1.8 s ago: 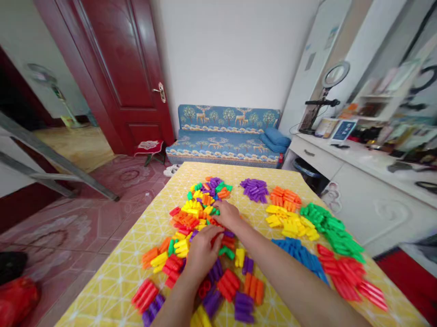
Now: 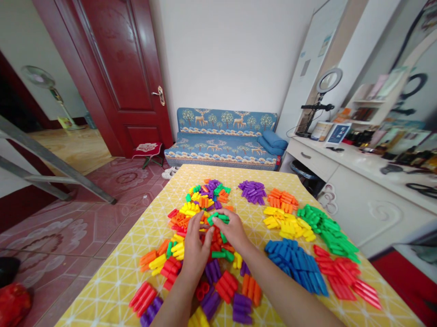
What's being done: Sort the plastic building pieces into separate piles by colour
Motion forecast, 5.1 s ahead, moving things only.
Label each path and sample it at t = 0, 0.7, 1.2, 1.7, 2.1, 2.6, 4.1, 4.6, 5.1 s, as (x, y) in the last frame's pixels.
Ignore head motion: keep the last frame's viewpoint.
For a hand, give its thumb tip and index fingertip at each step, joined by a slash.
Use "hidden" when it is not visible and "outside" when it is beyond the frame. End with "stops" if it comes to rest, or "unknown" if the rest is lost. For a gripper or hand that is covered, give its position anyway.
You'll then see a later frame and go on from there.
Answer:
green plastic building piece: (222, 218) (258, 225) (340, 231) (336, 227) hidden hidden hidden hidden hidden
left hand: (210, 228)/(207, 213) (212, 230)/(214, 224) (214, 231)/(216, 224) (214, 231)/(216, 225) (211, 232)/(215, 223) (212, 233)/(215, 223) (216, 234)/(220, 228) (218, 248)/(230, 234) (215, 234)/(214, 232)
right hand: (214, 218)/(214, 215) (254, 228)/(253, 222) (337, 230)/(340, 230) (331, 225)/(331, 224) (258, 235)/(251, 229) (221, 232)/(214, 225) (240, 258)/(231, 238) (228, 246)/(227, 229) (228, 239)/(228, 247)

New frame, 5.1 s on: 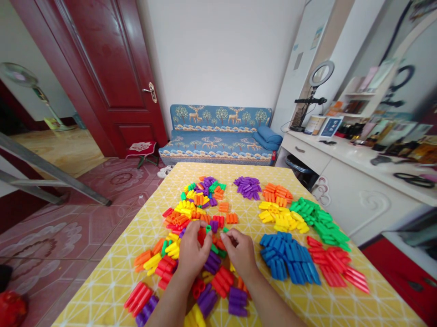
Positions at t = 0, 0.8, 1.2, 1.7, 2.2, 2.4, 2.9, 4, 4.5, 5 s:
green plastic building piece: (208, 230) (211, 238) (218, 247) (219, 251) (220, 246) (217, 240) (213, 232) (219, 232) (220, 235) (225, 232)
green plastic building piece: (225, 231) (229, 231) (228, 233) (228, 235) (229, 233) (228, 232) (234, 245) stops
left hand: (210, 231)/(209, 229) (215, 239)/(217, 233) (221, 252)/(225, 249) (220, 257)/(224, 253) (219, 251)/(228, 245) (216, 245)/(225, 236) (215, 235)/(218, 226) (218, 237)/(224, 228) (218, 240)/(223, 235) (217, 240)/(222, 229)
right hand: (223, 235)/(223, 243) (226, 232)/(223, 227) (226, 235)/(223, 229) (226, 236)/(223, 234) (226, 233)/(223, 232) (226, 233)/(223, 231) (218, 240)/(218, 229) (223, 239)/(221, 225) (221, 238)/(216, 228) (226, 232)/(225, 229)

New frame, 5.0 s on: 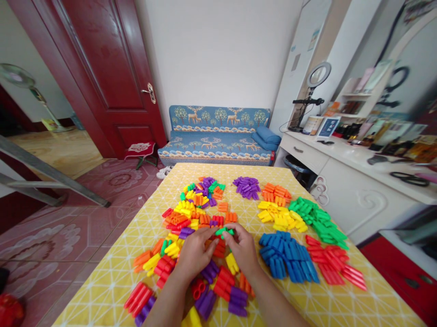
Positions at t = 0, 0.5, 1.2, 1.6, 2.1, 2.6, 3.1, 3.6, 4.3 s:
green plastic building piece: (225, 232) (286, 197) (309, 203) hidden hidden hidden hidden hidden hidden
green plastic building piece: (233, 244) (233, 244) (233, 244) (233, 244) (223, 235) stops
purple plastic building piece: (186, 233) (186, 233) (186, 233) (186, 233) (186, 233) (186, 233) (192, 233) (194, 232) (197, 229)
left hand: (217, 240)/(222, 229) (214, 239)/(220, 233) (214, 239)/(220, 234) (214, 239)/(220, 234) (213, 238)/(221, 230) (195, 225)/(200, 219) (198, 232)/(193, 220) (198, 232)/(198, 222) (200, 231)/(206, 228)
right hand: (225, 232)/(224, 229) (285, 198)/(285, 195) (306, 201)/(304, 198) (238, 237)/(231, 232) (219, 238)/(215, 234) stops

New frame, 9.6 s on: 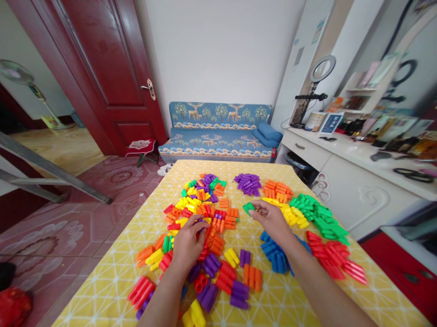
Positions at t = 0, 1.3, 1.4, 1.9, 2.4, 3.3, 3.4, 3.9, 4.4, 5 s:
orange plastic building piece: hidden (219, 224) (219, 224) (220, 224) (236, 230) (274, 184) (274, 184) hidden hidden hidden
orange plastic building piece: hidden hidden hidden hidden hidden (233, 212) (233, 212) (233, 212) (225, 215) (215, 219)
left hand: (204, 229)/(210, 227) (201, 229)/(207, 219) (200, 227)/(206, 217) (198, 229)/(206, 220) (198, 229)/(206, 221) (198, 230)/(206, 221) (198, 230)/(206, 221) (197, 229)/(205, 218) (202, 228)/(206, 217) (212, 234)/(212, 214)
right hand: (249, 210)/(247, 205) (237, 236)/(229, 227) (230, 233)/(224, 222) (224, 228)/(222, 223) (241, 232)/(239, 225) (276, 186)/(274, 183) (277, 186)/(274, 183) (240, 209)/(236, 202) (223, 233)/(218, 220) (225, 225)/(222, 218)

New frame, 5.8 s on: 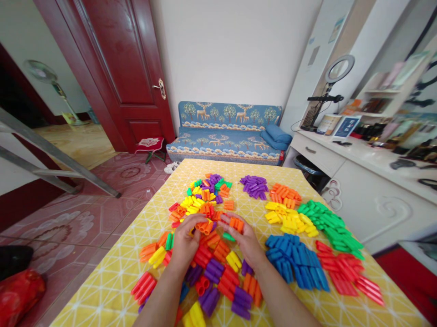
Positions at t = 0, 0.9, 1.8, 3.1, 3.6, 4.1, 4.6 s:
orange plastic building piece: (236, 224) (228, 222) (222, 222) (223, 227) (265, 193) (288, 197) (292, 195)
orange plastic building piece: (204, 227) (206, 228) (212, 229) (218, 238) (216, 236) stops
left hand: (195, 233)/(207, 222) (196, 232)/(209, 222) (214, 234)/(216, 226) (220, 242)/(226, 233) (220, 241)/(224, 235) stops
right hand: (230, 228)/(229, 215) (234, 223)/(228, 218) (225, 230)/(225, 221) (221, 230)/(223, 221) (267, 193)/(269, 189) (287, 197)/(289, 196) (287, 197)/(288, 195)

